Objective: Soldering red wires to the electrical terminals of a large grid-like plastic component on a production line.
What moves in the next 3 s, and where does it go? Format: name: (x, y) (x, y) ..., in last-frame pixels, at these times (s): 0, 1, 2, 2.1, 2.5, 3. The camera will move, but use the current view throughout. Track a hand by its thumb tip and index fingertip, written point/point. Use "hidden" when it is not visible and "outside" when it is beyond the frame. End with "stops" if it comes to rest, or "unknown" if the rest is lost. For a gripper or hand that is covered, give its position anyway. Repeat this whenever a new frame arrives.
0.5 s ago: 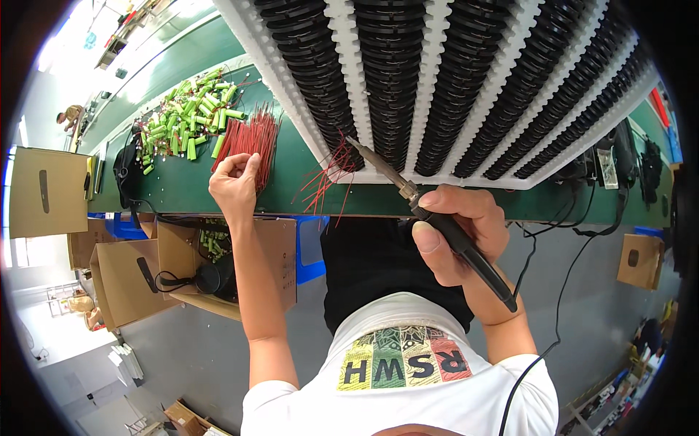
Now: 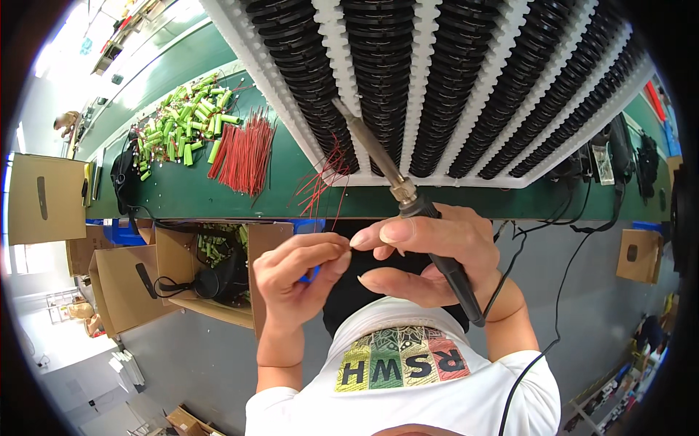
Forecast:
soldering iron with black handle: (419, 214) (428, 208) (418, 192) (417, 184) (414, 173) (422, 173)
thin red wire: (349, 247) (367, 260) (321, 152) stops
left hand: (342, 257)/(337, 252) (382, 264)/(374, 256) (316, 144)/(312, 140) stops
right hand: (371, 264)/(378, 232) (376, 269)/(392, 223) (399, 195)/(403, 170) (394, 190)/(398, 168) (388, 176)/(390, 157) (393, 180)/(397, 159)

